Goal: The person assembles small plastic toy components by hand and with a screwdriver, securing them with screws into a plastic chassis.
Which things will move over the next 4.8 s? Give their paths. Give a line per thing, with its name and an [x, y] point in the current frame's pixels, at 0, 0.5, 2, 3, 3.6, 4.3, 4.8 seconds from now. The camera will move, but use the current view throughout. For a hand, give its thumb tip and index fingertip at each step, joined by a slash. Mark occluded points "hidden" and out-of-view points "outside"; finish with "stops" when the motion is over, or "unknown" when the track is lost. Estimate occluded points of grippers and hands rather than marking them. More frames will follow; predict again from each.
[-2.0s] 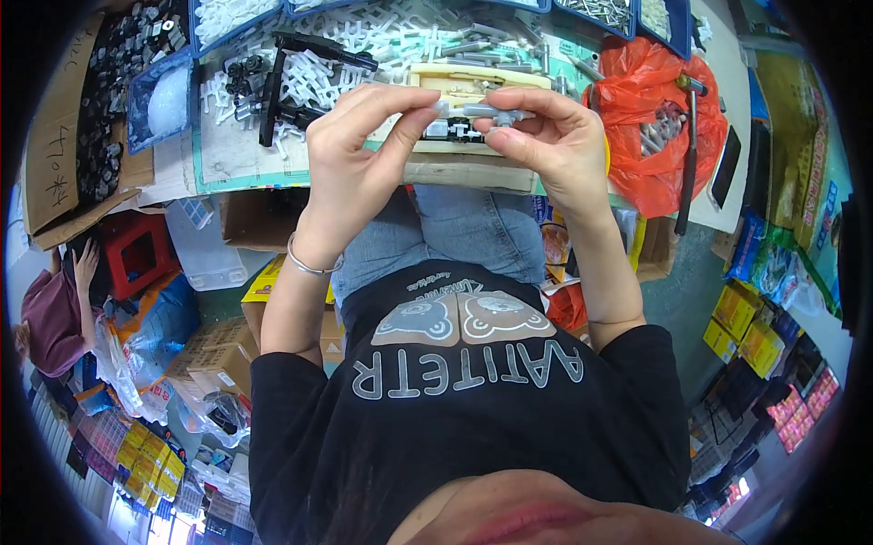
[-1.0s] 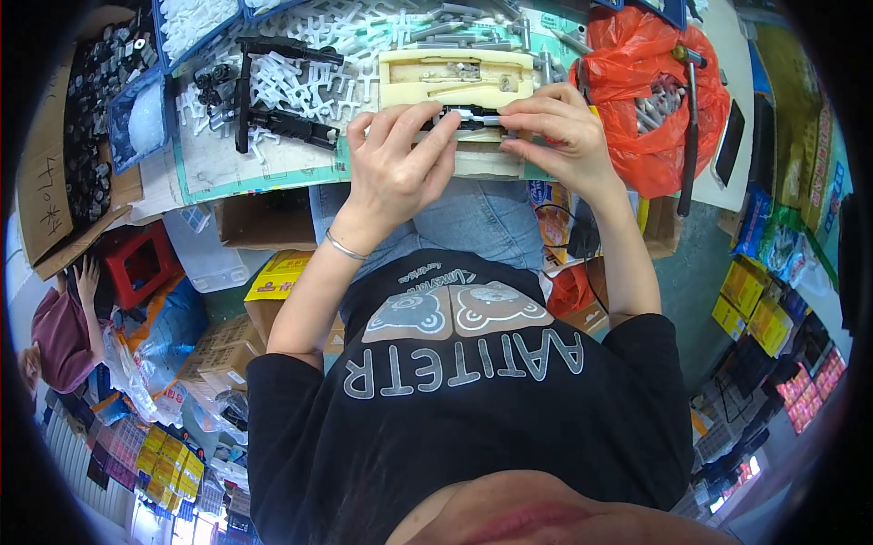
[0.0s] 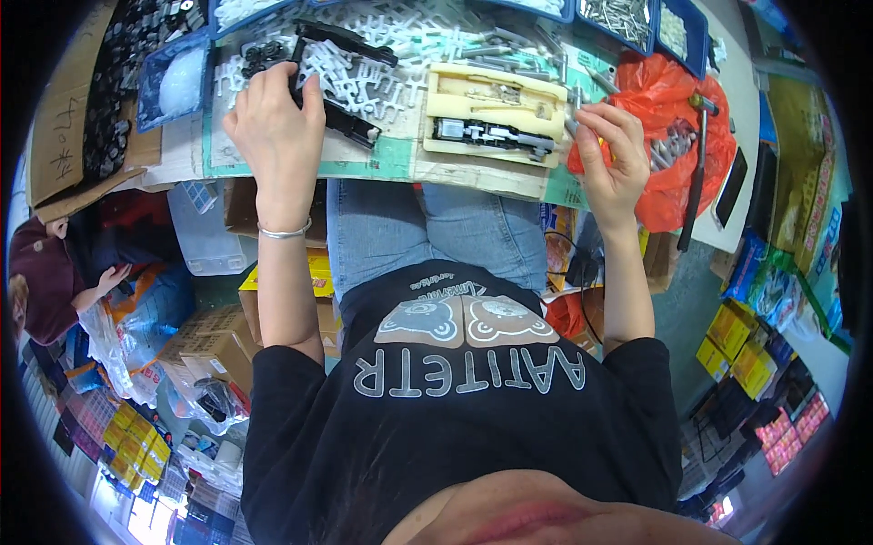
small hammer with yellow tip: [701, 161] [701, 161] [704, 134] [568, 174] [557, 164] [607, 129] [517, 142]
black plastic cover shell: [348, 42] [344, 36] [505, 137] [510, 137] [509, 137] [491, 132] [475, 129]
narrow black plastic shell: [295, 61] [290, 72] [291, 92] stops
left hand: [310, 81]/[292, 70] [308, 80]/[292, 70] [483, 151]/[493, 127] [486, 147]/[488, 134] [483, 149]/[492, 125] [483, 188]/[499, 165] [489, 198]/[487, 194]
right hand: [577, 131]/[578, 115] [378, 59]/[390, 45] [705, 117]/[714, 108] [555, 176]/[560, 136] [550, 165]/[552, 133] [593, 123]/[582, 113] [505, 149]/[503, 118]

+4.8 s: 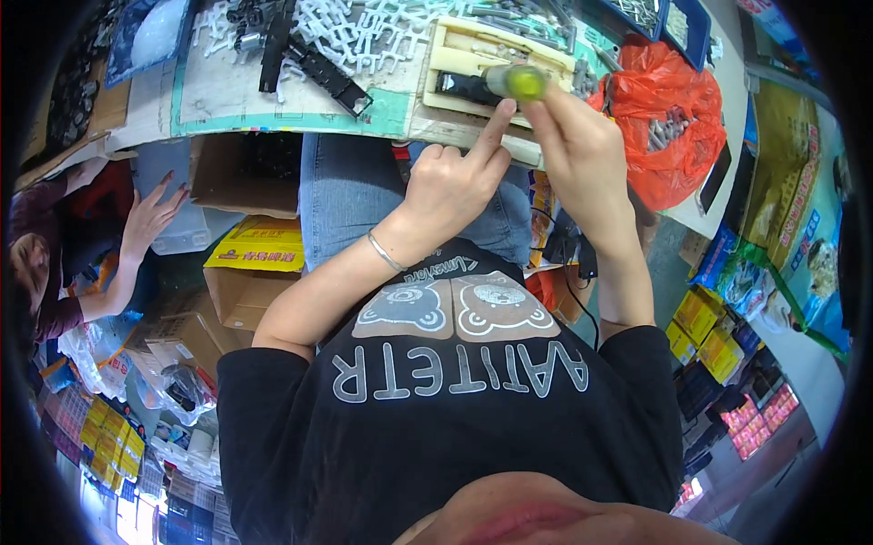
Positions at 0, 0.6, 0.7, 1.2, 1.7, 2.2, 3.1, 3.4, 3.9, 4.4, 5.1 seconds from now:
small hammer with yellow tip: [529, 102] [587, 59] [675, 82] [683, 146] stops
yellow-handled pliers: [607, 117] [607, 117] [607, 117] [605, 112] [667, 114] [544, 111] [528, 79] [571, 165] [626, 103] [625, 116] [625, 116]
black plastic chassis: [477, 95] [477, 95] [477, 95] [511, 103] [494, 81] [491, 75] [488, 122] [486, 140] [378, 172] [422, 170] [247, 177]
black plastic cover shell: [477, 89] [496, 94] [495, 93] [510, 97] [490, 76] [491, 72] [489, 117] [488, 134] [373, 172] [422, 170] [246, 177]
left hand: [484, 163]/[482, 158] [472, 159]/[487, 149] [472, 159]/[489, 147] [494, 116]/[508, 76] [506, 91]/[496, 77] [503, 86]/[496, 55] [471, 64]/[466, 22] [505, 171]/[524, 136] [352, 109]/[396, 76] [385, 156]/[389, 106] [217, 175]/[224, 167]
right hand: [517, 108]/[516, 77] [573, 58]/[575, 34] [664, 75]/[679, 64] [586, 141]/[598, 144] [665, 151]/[650, 156] [526, 160]/[548, 160] [518, 119]/[535, 128] [548, 178]/[559, 164] [617, 121]/[638, 122] [427, 220]/[418, 179] [472, 121]/[471, 101]

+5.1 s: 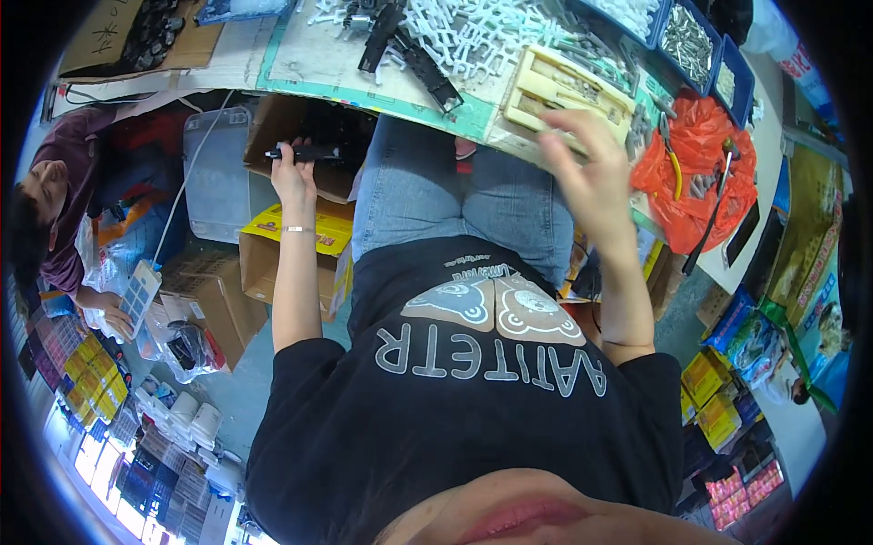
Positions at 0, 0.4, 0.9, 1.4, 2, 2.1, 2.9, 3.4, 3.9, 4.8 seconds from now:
narrow black plastic shell: [383, 33] [383, 33] [396, 24] [417, 3] [429, 1] outside outside stops
black plastic shell half: [428, 74] [428, 74] [428, 74] [428, 74] [428, 74] [428, 74] [428, 74] [428, 74] [428, 74] [480, 31]
black plastic chassis: hidden hidden hidden hidden hidden hidden [603, 141] [568, 119] [567, 119] [572, 124]
left hand: [280, 143]/[287, 138] [363, 106]/[326, 83] [398, 65]/[386, 43] [439, 45]/[434, 29] [482, 48]/[471, 35] [465, 48]/[454, 30] [593, 178]/[590, 142] [492, 118]/[495, 85] [511, 141]/[526, 114] [364, 34]/[354, 14]
right hand: [546, 138]/[547, 121] [648, 42]/[645, 33] outside outside unknown

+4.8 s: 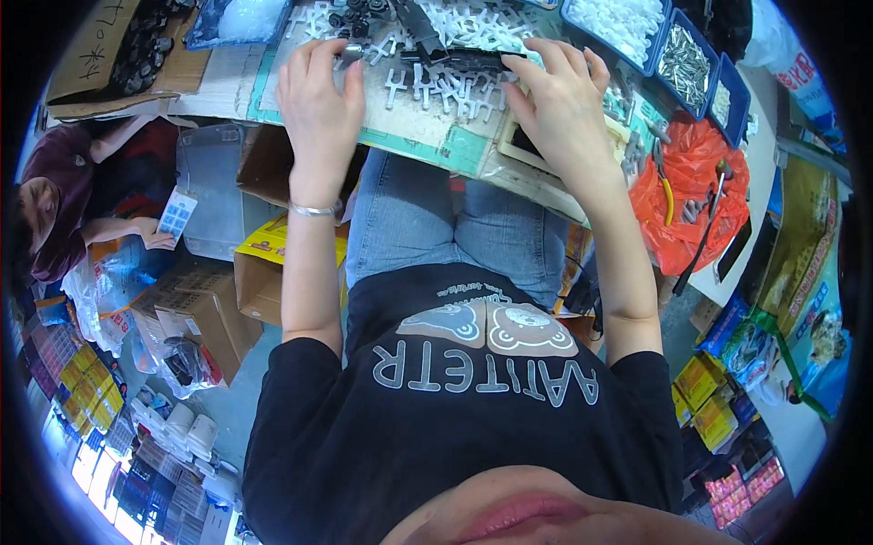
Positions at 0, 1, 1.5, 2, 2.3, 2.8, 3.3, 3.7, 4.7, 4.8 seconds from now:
small silver motor: [351, 52] [520, 140] [529, 140] [538, 139] stops
small white plastic gear: hidden hidden hidden hidden hidden hidden [615, 53] [622, 68] [617, 101] [628, 111]
thin metal axle pin: hidden hidden hidden hidden hidden [684, 56] [620, 73] [625, 87] [595, 107] [594, 119]
left hand: [354, 65]/[344, 43] [514, 174]/[509, 145] [512, 157]/[527, 134] [570, 23]/[584, 8] outside outside [592, 57]/[601, 53] [582, 63]/[609, 60] [544, 83]/[569, 82] [564, 98]/[576, 86]
right hand: [514, 85]/[512, 69] [526, 158]/[538, 141] [527, 155]/[538, 150] [688, 72]/[692, 67] [684, 60]/[686, 63] [694, 55]/[698, 52] [627, 86]/[646, 110] [626, 97]/[649, 129] [590, 125]/[615, 146] [602, 123]/[620, 149]

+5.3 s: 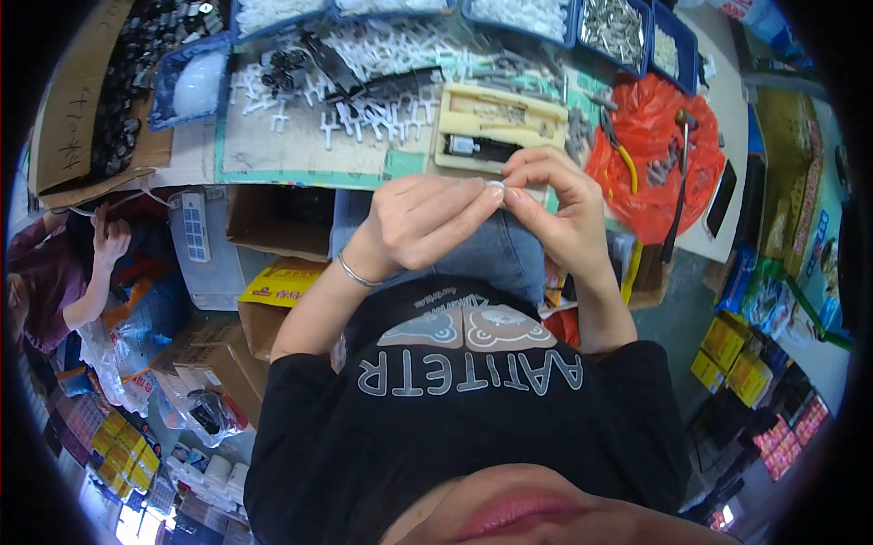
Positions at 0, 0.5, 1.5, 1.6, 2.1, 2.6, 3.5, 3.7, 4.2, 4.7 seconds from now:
small white plastic gear: [495, 188] [484, 147] stops
small white plastic gear: hidden hidden hidden hidden hidden [473, 65] [469, 114] [481, 135] [494, 146] [502, 154]
thin metal axle pin: hidden hidden hidden hidden hidden [537, 76] [500, 115] hidden hidden hidden
left hand: [471, 212]/[494, 191] [459, 170]/[471, 150] [431, 78]/[427, 69] [382, 32]/[376, 20] outside [450, 62]/[459, 65] [485, 128]/[478, 107] [498, 150]/[481, 112] [513, 212]/[512, 160] [484, 200]/[494, 176]
right hand: [508, 193]/[509, 185] [498, 149]/[500, 139] [620, 31]/[628, 30] [618, 25]/[626, 28] [611, 18]/[618, 21] [558, 68]/[566, 66] [499, 131]/[516, 139] [516, 148]/[527, 130] [532, 206]/[533, 197] [513, 164]/[518, 159]

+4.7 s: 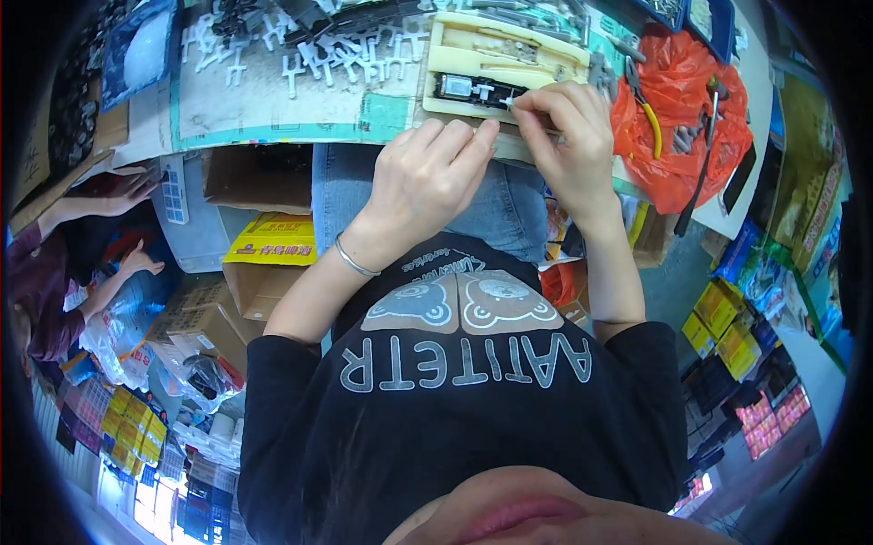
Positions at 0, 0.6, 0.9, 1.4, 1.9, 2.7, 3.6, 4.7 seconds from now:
thin metal axle pin: hidden hidden hidden hidden hidden hidden outside [509, 19]
left hand: [482, 154]/[496, 127] [499, 168]/[500, 114] [455, 138]/[470, 104] outside outside outside outside [465, 17]/[481, 32]
right hand: [519, 114]/[526, 108] [512, 115]/[512, 106] [554, 91]/[563, 67] outside outside outside outside [523, 31]/[562, 36]

